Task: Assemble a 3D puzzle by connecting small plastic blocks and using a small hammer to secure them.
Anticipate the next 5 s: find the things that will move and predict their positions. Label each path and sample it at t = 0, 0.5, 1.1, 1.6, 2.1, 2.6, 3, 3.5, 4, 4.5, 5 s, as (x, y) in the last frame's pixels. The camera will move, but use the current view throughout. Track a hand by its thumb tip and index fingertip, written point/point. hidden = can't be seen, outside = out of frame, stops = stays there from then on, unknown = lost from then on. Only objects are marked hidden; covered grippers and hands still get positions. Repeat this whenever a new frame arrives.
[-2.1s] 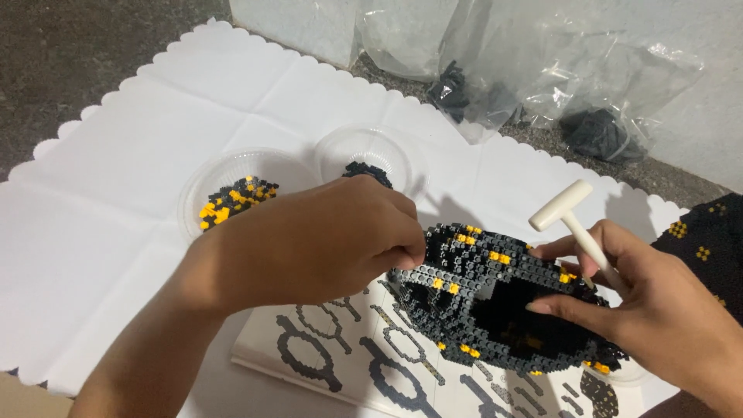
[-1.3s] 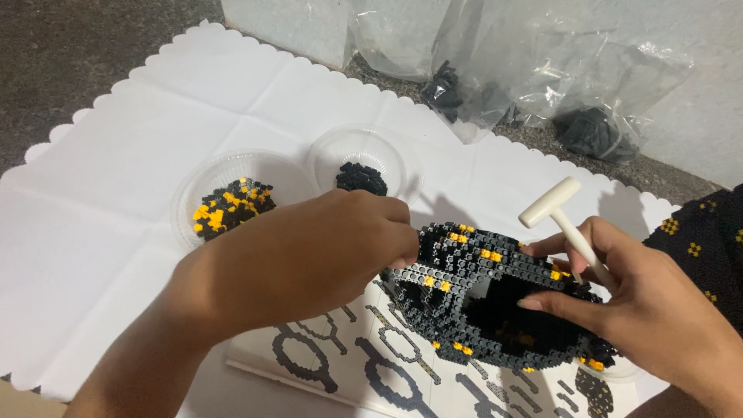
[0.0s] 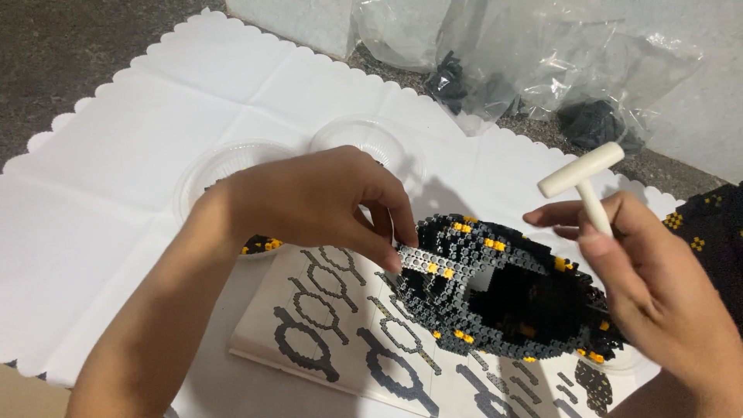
small white hammer: (586, 188) (448, 236) (441, 241) (446, 240) (439, 245) (453, 232) (437, 229) (450, 202) (431, 225) (430, 220) (444, 206)
hollow black and yellow block model: (499, 288) (482, 290) (479, 291) (478, 291) (478, 289) (482, 285) (481, 267) (479, 261) stops
left hand: (396, 270)/(407, 251) (398, 268)/(405, 246) (401, 269)/(398, 250) (397, 268)/(403, 248) (398, 264)/(408, 247) (406, 258)/(404, 246) (403, 252)/(404, 237) (391, 251)/(403, 230) (390, 252)/(399, 237) (387, 245)/(394, 240) (385, 245)/(392, 239)
right hand: (589, 230)/(559, 219) (488, 252)/(458, 218) (488, 257)/(464, 219) (493, 268)/(469, 243) (484, 267)/(460, 233) (493, 259)/(475, 220) (482, 254)/(451, 218) (489, 232)/(468, 203) (480, 257)/(448, 222) (474, 254)/(451, 216) (496, 237)/(470, 230)

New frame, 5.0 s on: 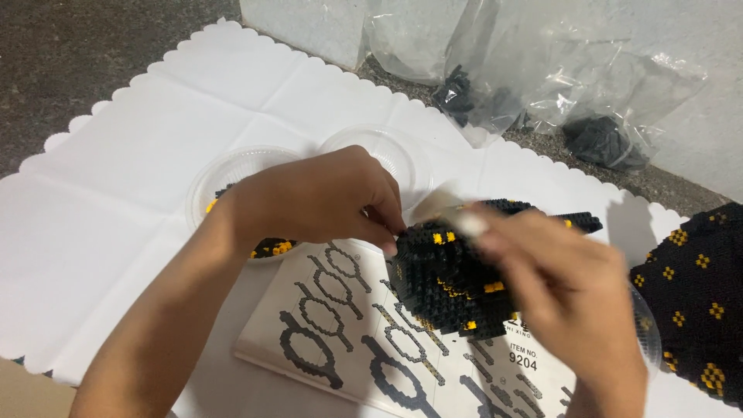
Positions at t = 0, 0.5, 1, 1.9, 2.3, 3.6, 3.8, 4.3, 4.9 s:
small white hammer: (450, 214) (438, 228) (448, 216) (611, 179) (622, 193) (585, 237) (583, 240) stops
hollow black and yellow block model: (479, 269) (477, 270) (478, 269) (480, 265) (489, 271) (510, 311) stops
left hand: (391, 250)/(398, 245) (393, 252)/(399, 244) (391, 251)/(398, 240) (409, 246)/(401, 236) (413, 230)/(418, 206) (341, 190)/(363, 197) (337, 192)/(363, 198) (346, 204)/(357, 205) (348, 178)/(348, 190)
right hand: (500, 246)/(475, 238) (488, 259)/(458, 223) (494, 249)/(470, 243) (561, 207)/(603, 230) (577, 219)/(613, 250) (526, 308)/(562, 283) (527, 314)/(549, 283) (528, 317)/(571, 293) (528, 315)/(591, 291)

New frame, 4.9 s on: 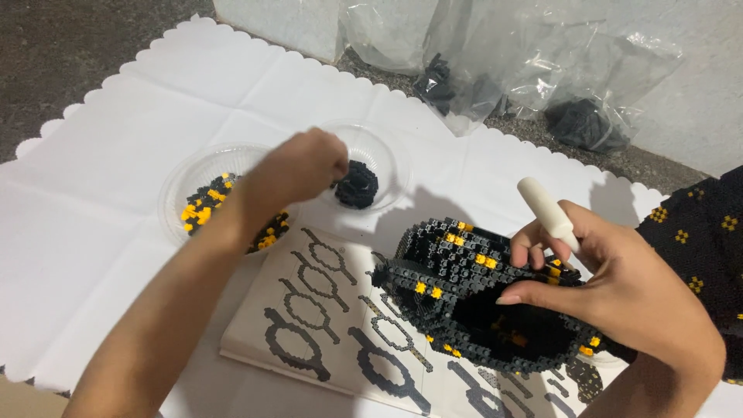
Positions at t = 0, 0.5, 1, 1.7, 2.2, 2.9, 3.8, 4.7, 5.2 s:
small white hammer: (554, 221) (555, 208) (484, 200) (552, 202) (521, 214) (513, 226) (499, 222) (494, 214) (494, 215)
hollow black and yellow block model: (489, 296) (486, 294) (470, 273) stops
small black block piece: (336, 183) (422, 259) (416, 252) (437, 252) (421, 271) (418, 285) (424, 282) (427, 273) (428, 273)
left hand: (329, 170)/(330, 181) (411, 262)/(437, 265) (404, 251)/(405, 261) (428, 255)/(426, 231) (389, 314)/(412, 258) (388, 314)/(396, 284) (413, 271)/(402, 295) (411, 264)/(377, 295) (413, 268)/(384, 293)
right hand: (507, 295)/(566, 267) (508, 293)/(572, 259) (432, 248)/(497, 246) (453, 272)/(538, 257) (444, 281)/(485, 170) (432, 281)/(518, 265) (434, 279)/(515, 256) (439, 294)/(443, 188) (437, 291)/(507, 262)

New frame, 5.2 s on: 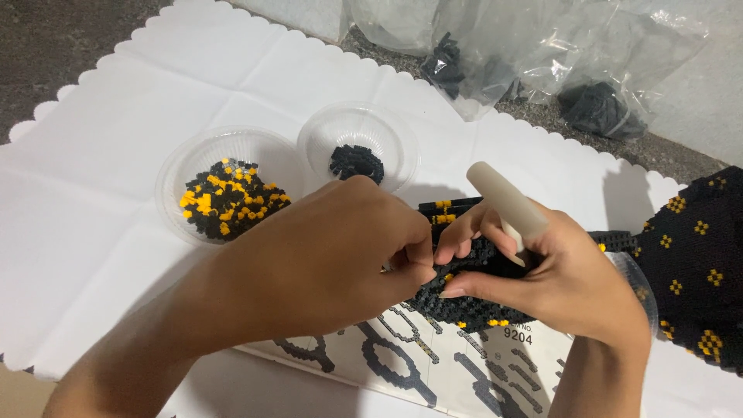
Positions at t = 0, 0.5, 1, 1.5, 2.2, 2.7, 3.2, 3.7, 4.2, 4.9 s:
left hand: (422, 264)/(391, 289) (420, 268)/(394, 293) (419, 269)/(396, 287) (426, 267)/(393, 285) (427, 265)/(392, 282) (428, 268)/(394, 283) (429, 261)/(393, 283) (439, 256)/(390, 279) (426, 253)/(408, 274) (425, 251)/(404, 275)
right hand: (446, 287)/(522, 258) (446, 288)/(522, 258) (449, 290)/(455, 186) (460, 259)/(521, 260) (458, 264)/(521, 262) (455, 265)/(520, 262) (454, 263)/(521, 259) (451, 259)/(518, 258) (447, 256)/(521, 248) (455, 245)/(525, 245)

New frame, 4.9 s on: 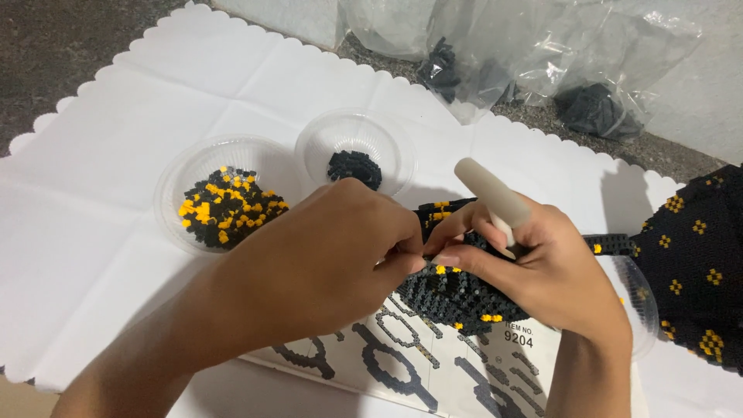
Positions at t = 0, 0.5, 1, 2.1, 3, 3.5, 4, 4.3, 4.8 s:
small white hammer: (496, 202) (494, 202) (502, 206) (498, 200) (514, 187) (637, 169) (495, 190) (491, 205) (505, 192)
hollow black and yellow block model: (478, 266) (478, 265) (479, 267) (481, 265) (481, 262) (471, 249) (471, 252) (479, 250) (482, 244)
left hand: (416, 255)/(396, 279) (415, 252)/(391, 281) (420, 258)/(400, 285) (421, 255)/(401, 283) (424, 276)/(414, 256) (415, 253)/(374, 253) (414, 274)/(413, 246) (405, 285)/(427, 224) (375, 301)/(457, 191)
right hand: (447, 248)/(516, 247) (446, 251)/(515, 251) (448, 254)/(519, 252) (446, 257)/(520, 252) (457, 237)/(522, 239) (643, 204)/(577, 181) (522, 229)/(512, 198) (524, 233)/(504, 209) (538, 225)/(520, 197)

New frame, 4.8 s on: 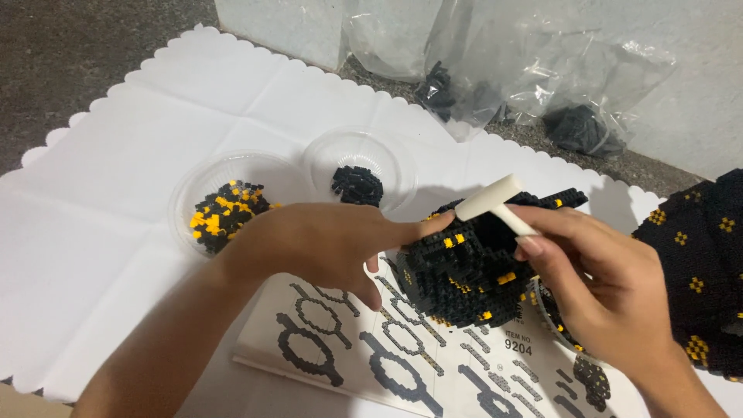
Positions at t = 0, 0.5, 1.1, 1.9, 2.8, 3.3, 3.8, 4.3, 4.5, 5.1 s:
small white hammer: (499, 209) (460, 233) (461, 231) (460, 232) (449, 235) (475, 228) (480, 226) (455, 228) (484, 219) (519, 191)
left hand: (378, 312)/(454, 207) (378, 311)/(435, 229) (378, 315)/(439, 221) (427, 275)/(437, 221) (427, 276)/(399, 267) (425, 278)/(429, 227) (426, 277)/(430, 229) (427, 280)/(403, 262) (427, 277)/(430, 225) (422, 268)/(409, 244)
right hand: (530, 239)/(512, 213) (500, 264)/(476, 224) (494, 272)/(474, 229) (496, 276)/(476, 248) (483, 274)/(464, 230) (504, 267)/(498, 227) (508, 264)/(502, 225) (484, 274)/(469, 225) (498, 266)/(488, 223) (537, 234)/(536, 192)

